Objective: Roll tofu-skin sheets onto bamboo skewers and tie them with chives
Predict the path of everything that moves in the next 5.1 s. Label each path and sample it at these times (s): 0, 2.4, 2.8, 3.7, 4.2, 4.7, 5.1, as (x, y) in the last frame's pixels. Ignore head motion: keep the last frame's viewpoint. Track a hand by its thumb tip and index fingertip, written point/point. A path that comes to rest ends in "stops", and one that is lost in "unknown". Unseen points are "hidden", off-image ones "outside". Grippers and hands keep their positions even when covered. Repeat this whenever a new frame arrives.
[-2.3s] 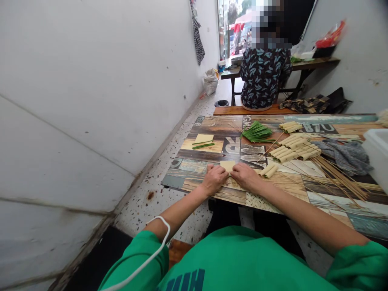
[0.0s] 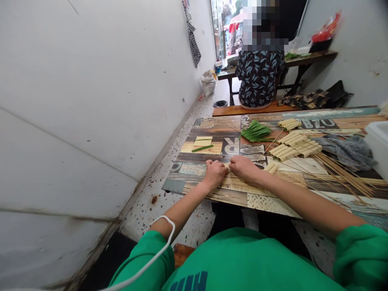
right hand: (230, 168)/(233, 171) (250, 139)/(252, 139) (258, 184)/(254, 183) (263, 193)/(254, 185) (262, 192)/(252, 184) (259, 191)/(251, 186) (297, 167)/(292, 165)

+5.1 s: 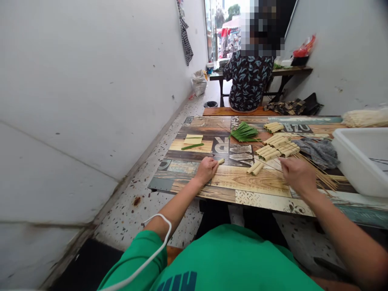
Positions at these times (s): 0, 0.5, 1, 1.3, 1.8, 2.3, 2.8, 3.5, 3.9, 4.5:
tofu-skin sheet roll: (220, 162) (222, 163) (224, 164) (224, 164) (224, 164) (224, 165) (224, 164) (248, 160) hidden hidden
skewer of tofu-skin rolls: (256, 168) (242, 173) (230, 173) (229, 173) (228, 171) (228, 168) (227, 167) (252, 162) (268, 152) (268, 152)
left hand: (218, 164)/(218, 167) (221, 165)/(219, 169) (223, 166)/(221, 170) (223, 166)/(221, 170) (223, 165)/(221, 171) (225, 169)/(222, 171) (226, 172)/(222, 171) (223, 159)/(223, 162) (194, 149)/(194, 148) (194, 155)/(196, 157)
right hand: (280, 166)/(276, 164) (261, 182)/(259, 183) (248, 181)/(248, 187) (246, 181)/(247, 187) (244, 178)/(245, 185) (239, 175)/(239, 180) (242, 177)/(240, 182) (252, 157)/(253, 160) (203, 137)/(202, 138) (200, 149)/(201, 150)

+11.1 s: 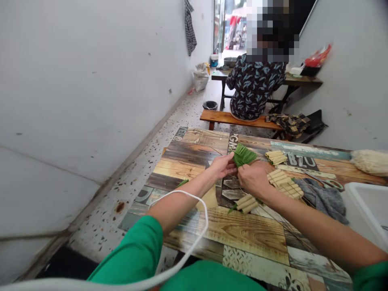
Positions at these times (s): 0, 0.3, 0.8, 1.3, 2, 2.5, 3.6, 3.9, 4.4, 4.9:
bunch of green chives: (244, 156) (245, 189) (189, 229) (202, 171) (190, 193) (216, 194) (221, 179) (214, 183) (192, 198) (190, 217)
handful of green chives: hidden hidden hidden hidden hidden (173, 181) (186, 170) (188, 173) (173, 193) (173, 193)
left hand: (237, 151)/(236, 157) (236, 164)/(237, 169) (214, 200)/(219, 196) (200, 166)/(203, 143) (198, 181)/(197, 179) (188, 164)/(184, 168) (195, 169)/(196, 169) (200, 180)/(204, 163) (210, 197)/(209, 191) (205, 223)/(201, 218)
right hand: (241, 172)/(243, 175) (226, 200)/(232, 195) (218, 190)/(216, 184) (218, 165)/(215, 162) (208, 184)/(208, 180) (224, 185)/(224, 181) (233, 182)/(238, 178) (225, 183)/(227, 180) (205, 193)/(208, 196) (214, 219)/(211, 218)

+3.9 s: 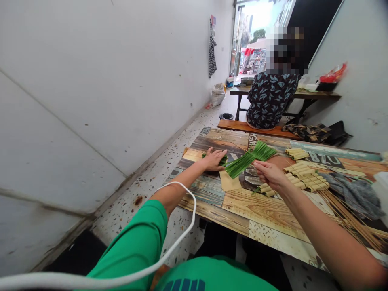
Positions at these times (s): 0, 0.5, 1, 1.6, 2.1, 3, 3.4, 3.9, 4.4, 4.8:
square tofu-skin sheet: (230, 181) (230, 181) (230, 181) (230, 181) (229, 178) (233, 202) stops
bunch of green chives: (239, 165) (223, 170) (222, 183) (219, 159) (216, 158) stops
small chive strands: hidden hidden hidden hidden hidden hidden hidden (224, 156) (230, 170) (237, 177)
left hand: (223, 167)/(228, 153) (242, 162)/(238, 166) (242, 174)/(234, 181) (221, 156)/(222, 154) (220, 167)/(225, 159) (225, 212)/(226, 210) (225, 214)/(226, 211) (218, 191)/(223, 187) (224, 175)/(222, 175) (229, 177)/(227, 181)
right hand: (251, 162)/(251, 164) (235, 164)/(236, 171) (244, 184)/(240, 188) (268, 153)/(268, 155) (233, 190)/(233, 192) (231, 182)/(231, 182) (219, 160)/(223, 160) (222, 157)/(225, 159) (236, 172)/(238, 175) (237, 182)/(238, 178)

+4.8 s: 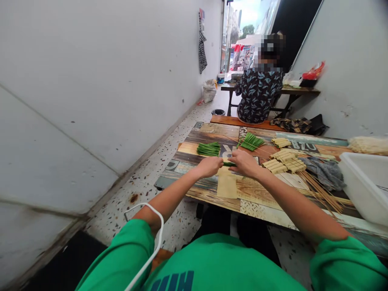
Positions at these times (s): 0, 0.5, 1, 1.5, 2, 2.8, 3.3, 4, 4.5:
small chive strands: (229, 164) (226, 170) (227, 174) (229, 188) (229, 190) hidden hidden hidden hidden
left hand: (221, 164)/(220, 168) (225, 164)/(227, 165) (229, 173)/(234, 170) (229, 189)/(228, 192) (229, 203)/(227, 194) (225, 187)/(228, 186) (229, 193)/(226, 193) (229, 191)/(225, 193) (227, 190)/(224, 193)
right hand: (229, 168)/(230, 165) (223, 165)/(225, 168) (228, 171)/(230, 172) (233, 192)/(229, 193) (231, 198)/(228, 193) (230, 187)/(232, 193) (231, 188)/(234, 192) (229, 191)/(229, 194) (226, 190)/(229, 193)

